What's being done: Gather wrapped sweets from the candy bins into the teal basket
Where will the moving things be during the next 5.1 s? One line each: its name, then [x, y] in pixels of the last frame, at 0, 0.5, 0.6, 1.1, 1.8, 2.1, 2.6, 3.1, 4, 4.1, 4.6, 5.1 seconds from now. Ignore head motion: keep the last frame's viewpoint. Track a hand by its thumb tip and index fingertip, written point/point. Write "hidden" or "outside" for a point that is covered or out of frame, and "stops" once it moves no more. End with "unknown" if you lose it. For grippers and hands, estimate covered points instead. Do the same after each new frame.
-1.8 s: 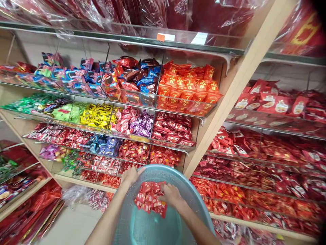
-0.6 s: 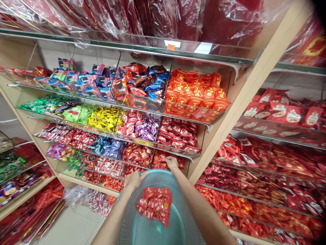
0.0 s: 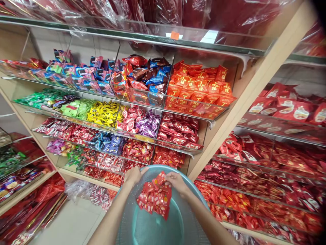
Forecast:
few red wrapped sweets: [160, 180] [159, 186] [157, 186] hidden hidden hidden hidden hidden hidden hidden hidden hidden
right hand: [165, 176]/[166, 178] [162, 182]/[165, 180] [159, 182]/[163, 180] [165, 160]/[168, 161] [155, 158]/[163, 154] [154, 158]/[160, 158] [159, 157]/[162, 158] [162, 153]/[164, 153] [157, 183]/[154, 180] [155, 182]/[153, 180] [151, 178]/[149, 178] [147, 179]/[147, 175]

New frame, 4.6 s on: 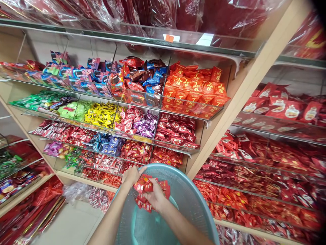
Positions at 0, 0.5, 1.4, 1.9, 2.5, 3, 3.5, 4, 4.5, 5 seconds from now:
small handful of red wrapped sweets: [144, 184] [145, 184] [152, 179] [150, 182] [154, 178] [155, 175] [160, 181] hidden hidden hidden
left hand: [145, 167]/[138, 172] [146, 167]/[138, 172] [145, 167]/[138, 172] [145, 168]/[138, 172] [146, 184]/[144, 164] [145, 183]/[144, 165] [146, 178]/[145, 166] stops
right hand: [150, 178]/[148, 178] [145, 179]/[145, 175] [155, 174]/[163, 170] [154, 175]/[158, 175] [158, 171]/[162, 170] [158, 169]/[162, 165] [161, 188]/[158, 178] [163, 181]/[158, 176] [161, 179]/[156, 167] [157, 193]/[156, 173]

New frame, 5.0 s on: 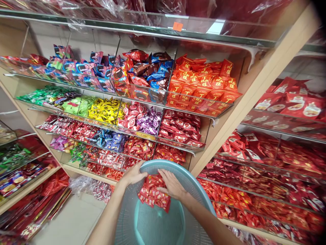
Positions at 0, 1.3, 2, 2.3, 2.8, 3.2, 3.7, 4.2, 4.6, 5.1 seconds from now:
left hand: [146, 174]/[147, 162] [146, 174]/[147, 163] [150, 180]/[145, 161] [150, 185]/[144, 159] [151, 183]/[143, 159] [150, 183]/[143, 159] [153, 180]/[144, 159] [153, 178]/[143, 159] [152, 171]/[142, 160] [150, 166]/[141, 165]
right hand: [159, 190]/[158, 170] [158, 179]/[156, 176] [164, 174]/[162, 173] [164, 174]/[163, 173] [160, 173]/[161, 173] [163, 168]/[163, 170] [162, 196]/[160, 199] [159, 195]/[158, 194] [163, 185]/[163, 185] [175, 153]/[176, 150]

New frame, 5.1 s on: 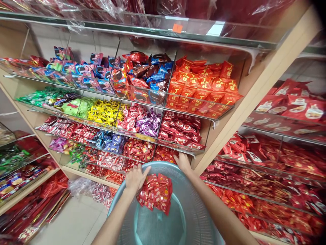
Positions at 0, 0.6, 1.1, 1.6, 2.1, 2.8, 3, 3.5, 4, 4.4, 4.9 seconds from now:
red wrapped sweet: hidden hidden [167, 172] [163, 179] hidden hidden hidden hidden hidden hidden hidden
left hand: [150, 168]/[140, 167] [150, 168]/[140, 167] [150, 169]/[140, 168] [150, 169]/[140, 168] [148, 168]/[139, 171] stops
right hand: [175, 155]/[176, 152] [171, 153]/[173, 150] [170, 179]/[170, 166] [166, 185]/[161, 175] [173, 168]/[172, 164] [171, 174]/[170, 167] [174, 165]/[171, 163] [178, 166]/[175, 155] [175, 161]/[174, 157] stops

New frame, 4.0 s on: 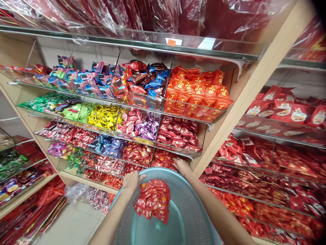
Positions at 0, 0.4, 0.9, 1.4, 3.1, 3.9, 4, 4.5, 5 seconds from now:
teal plastic basket: [162, 215] [162, 215] [161, 212] [162, 212] [162, 223] stops
handful of red wrapped sweets: hidden hidden hidden hidden [158, 222] [159, 227] [160, 228] [154, 228] [156, 237]
right hand: [174, 164]/[173, 160] [172, 166]/[172, 160] [173, 164]/[173, 160] [174, 163]/[173, 161] [158, 225]/[154, 216] unknown

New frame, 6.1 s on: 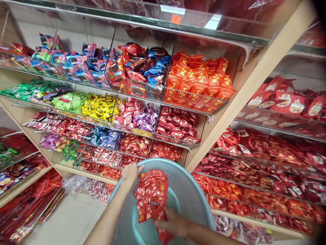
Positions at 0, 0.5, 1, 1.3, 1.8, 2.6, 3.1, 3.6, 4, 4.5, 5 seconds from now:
handful of red wrapped sweets: [159, 219] [160, 206] [158, 204] [158, 204] [153, 207] hidden hidden hidden hidden hidden hidden
right hand: [157, 223]/[157, 219] [170, 188]/[169, 192] [169, 193]/[171, 197] [170, 191]/[170, 192] [156, 221]/[150, 208] [171, 185]/[175, 182] [170, 179]/[174, 177] [171, 186]/[172, 183] [142, 216]/[138, 215] [151, 232]/[147, 217] [170, 181]/[175, 175]

